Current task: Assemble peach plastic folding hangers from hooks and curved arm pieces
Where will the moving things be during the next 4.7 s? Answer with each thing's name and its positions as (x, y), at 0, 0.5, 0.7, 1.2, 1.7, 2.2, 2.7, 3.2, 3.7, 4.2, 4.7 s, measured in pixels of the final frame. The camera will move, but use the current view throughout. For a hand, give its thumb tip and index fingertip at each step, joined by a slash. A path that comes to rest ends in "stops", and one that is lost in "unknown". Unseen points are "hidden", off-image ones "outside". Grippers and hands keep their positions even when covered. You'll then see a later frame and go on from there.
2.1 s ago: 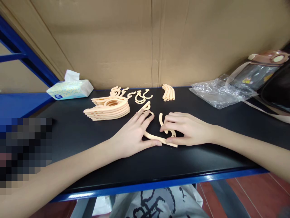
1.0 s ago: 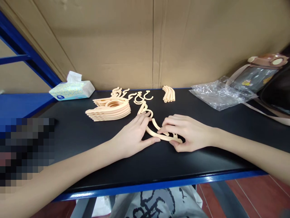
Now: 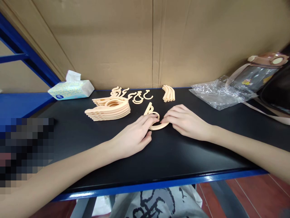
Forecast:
peach folding hanger: (154, 121) (157, 124) (159, 125) (160, 125) (159, 126) (162, 126) (162, 126) (163, 129) (164, 131) (165, 135) (163, 130)
left hand: (151, 133)/(160, 123) (146, 129)/(158, 119) (147, 129)/(159, 120) (147, 129)/(160, 121) (147, 130)/(160, 122) (149, 130)/(161, 124) (152, 130)/(160, 123) (159, 138)/(160, 122) (160, 143)/(161, 124) (162, 148)/(163, 126) (163, 146)/(158, 120)
right hand: (173, 122)/(163, 123) (174, 120)/(166, 125) (174, 119)/(167, 125) (174, 120)/(168, 125) (171, 119)/(170, 123) (170, 119)/(172, 121) (166, 124)/(169, 122) (170, 124)/(168, 123) (169, 128)/(166, 124) (168, 126)/(169, 120) (167, 124)/(163, 116)

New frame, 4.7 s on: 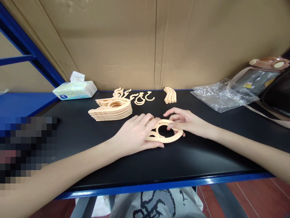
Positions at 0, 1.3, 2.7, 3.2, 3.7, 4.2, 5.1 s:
peach folding hanger: (164, 131) (161, 129) (130, 90) (107, 93) (112, 101) stops
left hand: (164, 147)/(159, 122) (162, 145)/(161, 119) (136, 101)/(131, 82) (108, 101)/(108, 86) (114, 106)/(114, 93) (115, 107)/(116, 94) (109, 110)/(110, 94)
right hand: (168, 126)/(164, 117) (168, 125)/(165, 118) (175, 105)/(168, 110) (171, 109)/(166, 114) (169, 113)/(166, 118) (169, 115)/(166, 119) (169, 116)/(166, 119)

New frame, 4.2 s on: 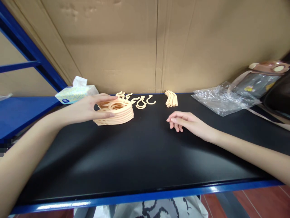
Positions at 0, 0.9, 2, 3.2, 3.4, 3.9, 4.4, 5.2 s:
left hand: (117, 112)/(118, 98) (111, 115)/(112, 98) (105, 119)/(108, 97) (148, 141)/(157, 124) (150, 147)/(159, 128) (149, 143)/(157, 131) (160, 132)/(162, 128) (159, 134)/(163, 128)
right hand: (172, 119)/(168, 123) (171, 120)/(168, 124) (171, 122)/(168, 126) (170, 124)/(167, 127) (170, 124)/(167, 127) (169, 125)/(166, 128) (167, 127)/(164, 130) (170, 131)/(167, 133)

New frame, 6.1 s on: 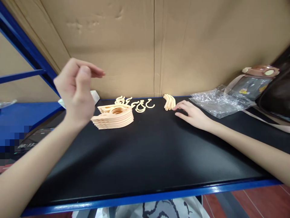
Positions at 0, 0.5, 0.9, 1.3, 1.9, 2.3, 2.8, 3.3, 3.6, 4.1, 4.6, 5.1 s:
peach curved hanger arm: hidden hidden hidden (172, 102) (178, 103) (181, 105) (185, 102) (172, 108) (163, 121) (165, 129) (164, 134) (164, 132)
peach curved hanger arm: hidden hidden hidden (175, 101) (181, 101) (184, 102) (187, 102) (177, 117) (173, 119) (178, 120) (170, 123) (170, 124)
left hand: (87, 71)/(102, 72) (97, 83)/(112, 93) (98, 86)/(117, 98) (100, 86)/(117, 97) (98, 88)/(119, 101) (97, 87)/(118, 99) (97, 86)/(120, 98) (76, 79)/(102, 88) (98, 82)/(105, 83) (152, 133)/(159, 126) (151, 130)/(154, 131) (154, 134)/(156, 133)
right hand: (177, 114)/(174, 111) (175, 116)/(170, 109) (174, 117)/(169, 111) (174, 117)/(169, 111) (180, 111)/(180, 109) (185, 110)/(186, 107) (189, 107)/(190, 104) (183, 113)/(176, 107) (175, 125)/(167, 120) (178, 117)/(185, 119) (171, 124)/(169, 123) (170, 124)/(168, 124)

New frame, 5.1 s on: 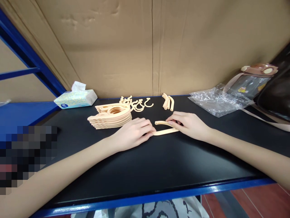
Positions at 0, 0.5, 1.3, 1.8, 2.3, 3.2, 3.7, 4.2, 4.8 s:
peach curved hanger arm: (162, 132) (163, 135) (162, 131) (160, 130) (160, 130) (160, 130) (159, 130) stops
peach curved hanger arm: (169, 124) (170, 128) (165, 128) (161, 127) (160, 127) (160, 126) (159, 126) stops
left hand: (153, 134)/(155, 133) (151, 133)/(153, 135) (152, 133)/(156, 130) (152, 131)/(154, 127) (152, 131)/(154, 127) (153, 131)/(152, 125) (153, 131)/(153, 126) stops
right hand: (169, 123)/(167, 123) (168, 130)/(162, 126) (169, 133)/(160, 129) stops

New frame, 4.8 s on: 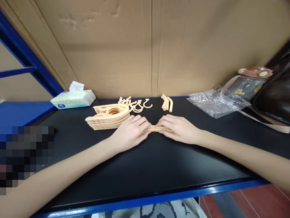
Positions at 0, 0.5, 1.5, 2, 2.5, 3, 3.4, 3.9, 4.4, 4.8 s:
peach curved hanger arm: (156, 130) (156, 130) (157, 130) (159, 128) (160, 127) (160, 125) (160, 124) hidden hidden hidden
peach curved hanger arm: (156, 127) (156, 126) (157, 127) (157, 124) stops
peach plastic hook: (147, 104) (147, 104) (147, 104) (147, 104) (146, 105) (150, 101) (157, 111) (155, 128) (149, 130) (151, 123)
left hand: (150, 131)/(150, 128) (151, 132)/(154, 129) (148, 132)/(153, 130) (146, 129)/(155, 124) (146, 128)/(153, 122) (146, 127)/(154, 121) (153, 133)/(153, 123) (155, 140)/(156, 124) (155, 142)/(155, 128) (150, 128)/(152, 124)
right hand: (162, 131)/(158, 129) (162, 132)/(157, 129) (161, 130)/(158, 127) (160, 120)/(161, 117) (150, 107)/(152, 108) (155, 98)/(156, 99) (165, 115)/(166, 115) (155, 141)/(157, 139) (157, 143)/(154, 141) (159, 128)/(153, 120)

